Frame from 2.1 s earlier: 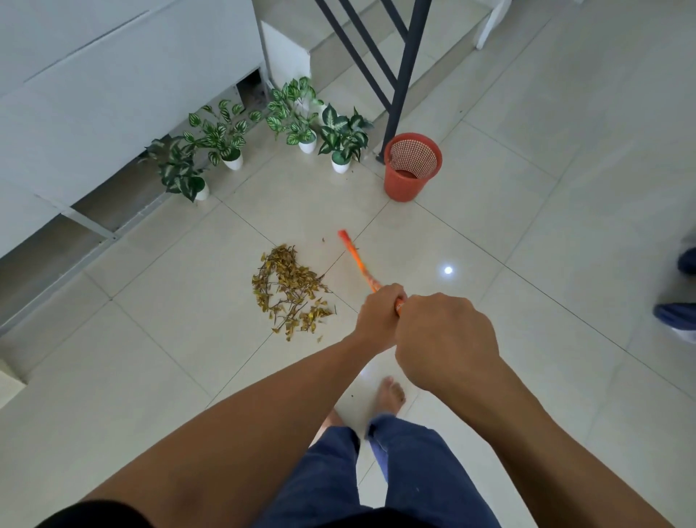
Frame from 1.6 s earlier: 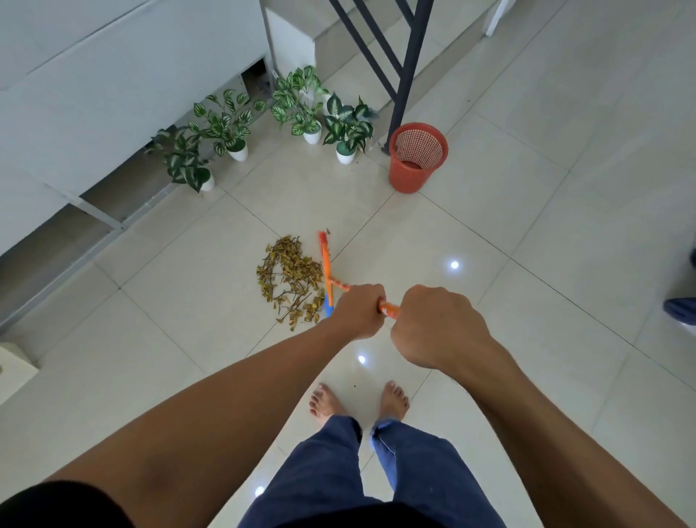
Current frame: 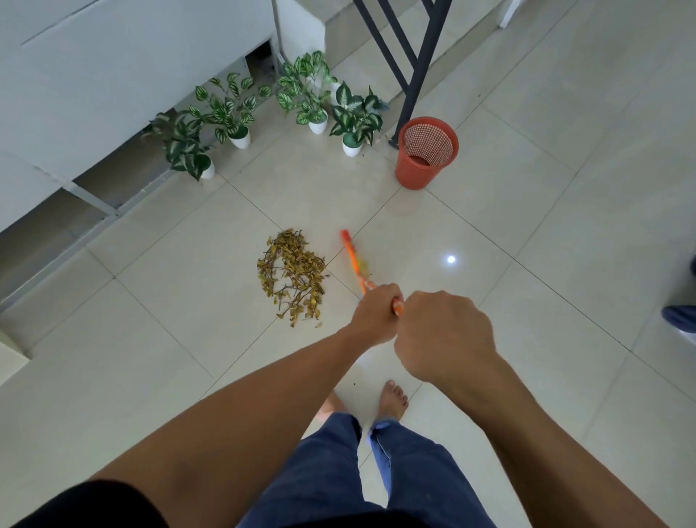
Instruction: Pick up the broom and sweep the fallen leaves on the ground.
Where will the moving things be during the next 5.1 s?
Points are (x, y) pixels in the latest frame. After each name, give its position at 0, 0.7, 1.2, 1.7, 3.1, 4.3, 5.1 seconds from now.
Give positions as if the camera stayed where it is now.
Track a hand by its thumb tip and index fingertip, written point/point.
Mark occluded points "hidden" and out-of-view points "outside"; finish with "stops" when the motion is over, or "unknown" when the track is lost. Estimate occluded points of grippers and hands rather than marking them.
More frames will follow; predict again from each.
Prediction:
orange broom: (368, 285) (339, 300) (372, 237) (385, 204) (348, 252) (321, 253) (338, 207)
pile of dry leaves: (291, 275) (289, 278) (295, 270) (295, 270) (298, 245) (300, 244) (304, 232)
left hand: (396, 311)/(398, 317) (382, 319)/(383, 323) (410, 258)/(415, 259) (419, 215)/(417, 225) (375, 228)/(377, 233) (355, 262)/(356, 267) (386, 236)/(376, 238)
right hand: (418, 322)/(414, 310) (418, 330)/(427, 339) (464, 263)/(464, 266) (474, 214)/(475, 212) (430, 188)/(440, 185) (398, 243)/(405, 249) (440, 220)/(440, 223)

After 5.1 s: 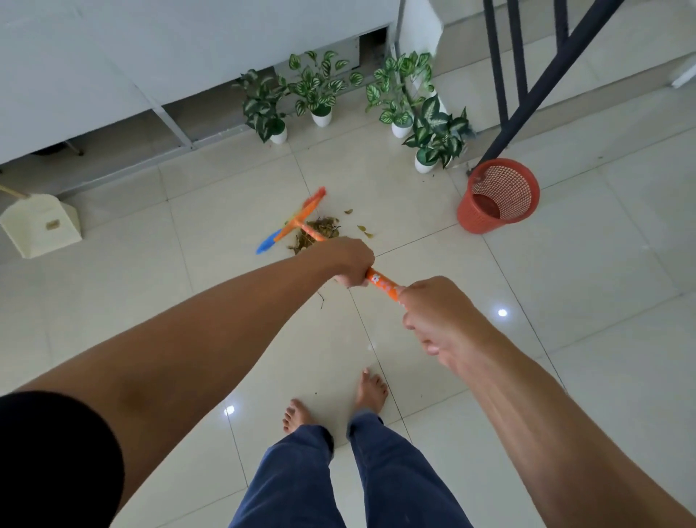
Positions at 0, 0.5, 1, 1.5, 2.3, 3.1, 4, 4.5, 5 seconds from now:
orange broom: (312, 232) (351, 235) (381, 255) (421, 231) (355, 275) (296, 317) (286, 288) (158, 303) outside
pile of dry leaves: (318, 232) (316, 235) (320, 245) (314, 249) stops
left hand: (364, 279)/(348, 278) (391, 292)/(380, 289) (414, 313)/(402, 308) (479, 272)/(478, 269) (430, 282)/(416, 292) (354, 286)/(354, 292) (344, 260)/(345, 262) (239, 270)/(237, 276) (30, 235)/(32, 247)
right hand: (405, 295)/(402, 299) (438, 314)/(425, 314) (460, 349)/(448, 347) (573, 304)/(572, 334) (479, 320)/(501, 342) (375, 292)/(377, 296) (374, 260)/(372, 263) (203, 265)/(176, 271) outside

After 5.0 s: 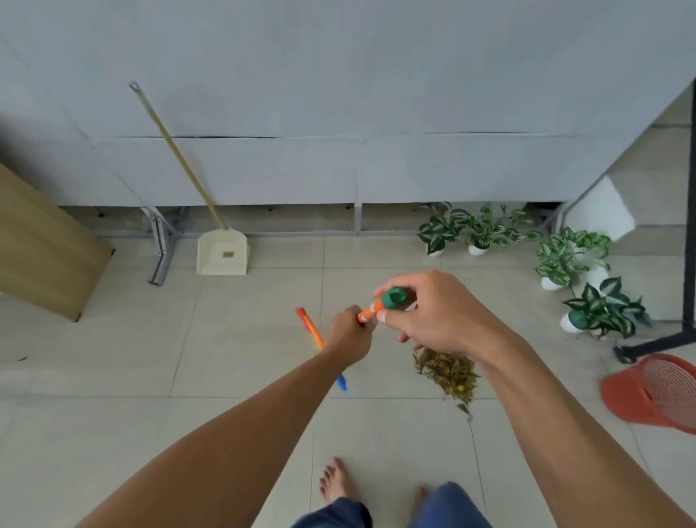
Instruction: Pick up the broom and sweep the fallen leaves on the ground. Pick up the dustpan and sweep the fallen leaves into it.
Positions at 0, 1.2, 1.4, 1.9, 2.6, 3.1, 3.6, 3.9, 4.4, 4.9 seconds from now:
orange broom: (365, 316) (211, 150) (200, 140) (198, 136) (247, 158) (346, 217) (432, 310) (509, 353) (638, 384) (649, 383)
cream long-handled dustpan: (222, 250) (222, 250) (222, 250) (178, 172) (196, 159) (289, 224) (363, 340) (424, 372) (480, 373) (494, 382)
left hand: (369, 321)/(366, 330) (163, 129)/(157, 128) (145, 103)/(127, 101) (151, 97)/(143, 100) (172, 75)/(157, 84) (252, 128)/(228, 141) (342, 227)/(314, 239) (414, 245)/(384, 255) (460, 278)/(432, 284) (450, 281)/(420, 291)
right hand: (378, 311)/(374, 307) (200, 114)/(202, 121) (201, 110)/(197, 113) (202, 109)/(200, 112) (251, 131)/(252, 138) (355, 188)/(357, 201) (448, 286)/(446, 299) (530, 336)/(531, 349) (659, 367)/(660, 381) (676, 367)/(676, 381)

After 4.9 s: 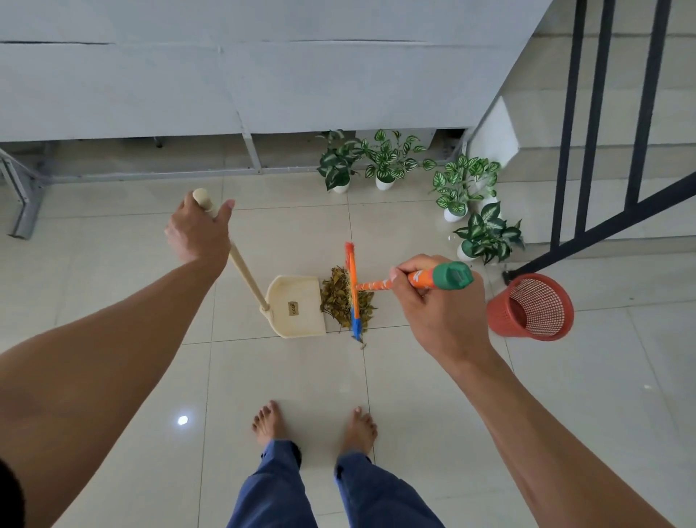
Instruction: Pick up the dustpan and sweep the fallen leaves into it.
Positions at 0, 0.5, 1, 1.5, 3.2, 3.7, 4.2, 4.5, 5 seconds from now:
orange broom: (374, 285) (348, 279) (347, 267) (370, 284) (358, 301) (364, 340) (384, 355) (364, 353) (354, 355)
cream long-handled dustpan: (294, 305) (282, 299) (270, 306) (277, 307) (254, 307) hidden hidden hidden hidden
pile of dry leaves: (344, 298) (344, 298) (344, 298) (344, 298) (344, 298) (318, 321) (328, 318) (310, 320) (302, 318)
left hand: (230, 197)/(203, 211) (207, 184)/(182, 201) (208, 205)/(182, 217) (191, 215)/(176, 243) (177, 251)/(173, 259) unknown
right hand: (398, 266)/(400, 280) (365, 251)/(372, 271) (356, 237)/(364, 249) (384, 293)/(371, 284) (377, 344)/(374, 343) (405, 385)/(404, 390) (407, 388)/(403, 406) (399, 400)/(397, 408) (377, 390)/(371, 391)

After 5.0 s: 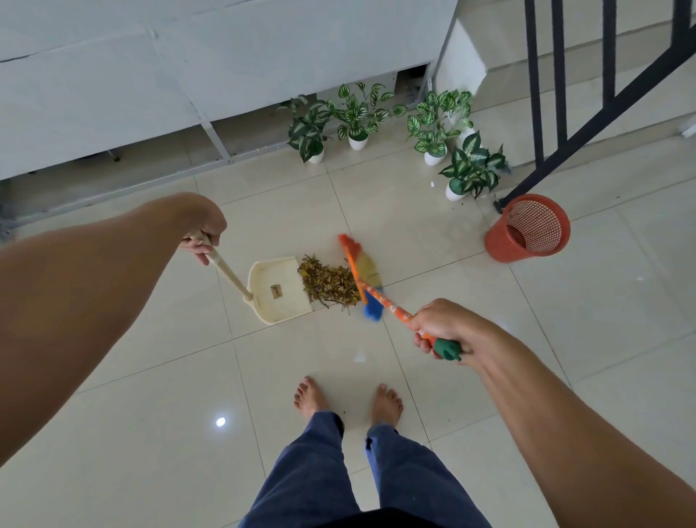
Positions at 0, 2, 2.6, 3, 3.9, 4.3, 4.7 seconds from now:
orange broom: (387, 304) (305, 302) (308, 266) (342, 323) (300, 400) (277, 412) (283, 395)
pile of dry leaves: (328, 283) hidden hidden (250, 345) hidden hidden hidden
right hand: (417, 330)/(412, 332) (344, 333)/(344, 337) (344, 283)/(343, 291) (390, 337)/(396, 340) (365, 432)/(358, 427) (321, 442)/(321, 436) (332, 437)/(331, 432)

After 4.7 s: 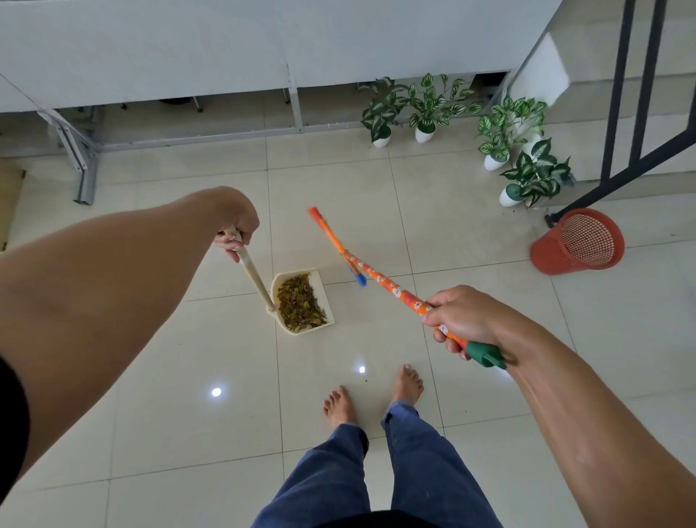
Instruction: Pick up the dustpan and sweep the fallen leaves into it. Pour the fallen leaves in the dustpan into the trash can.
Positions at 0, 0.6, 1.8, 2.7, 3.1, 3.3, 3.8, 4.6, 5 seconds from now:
orange broom: (386, 283) (381, 304) (674, 377) outside outside outside outside outside outside
cream long-handled dustpan: hidden hidden (529, 314) outside outside outside outside outside outside
pile of dry leaves: hidden hidden (561, 337) outside outside outside outside outside outside
right hand: (428, 322)/(422, 323) (417, 339)/(412, 340) (690, 421)/(685, 423) outside outside outside outside outside outside

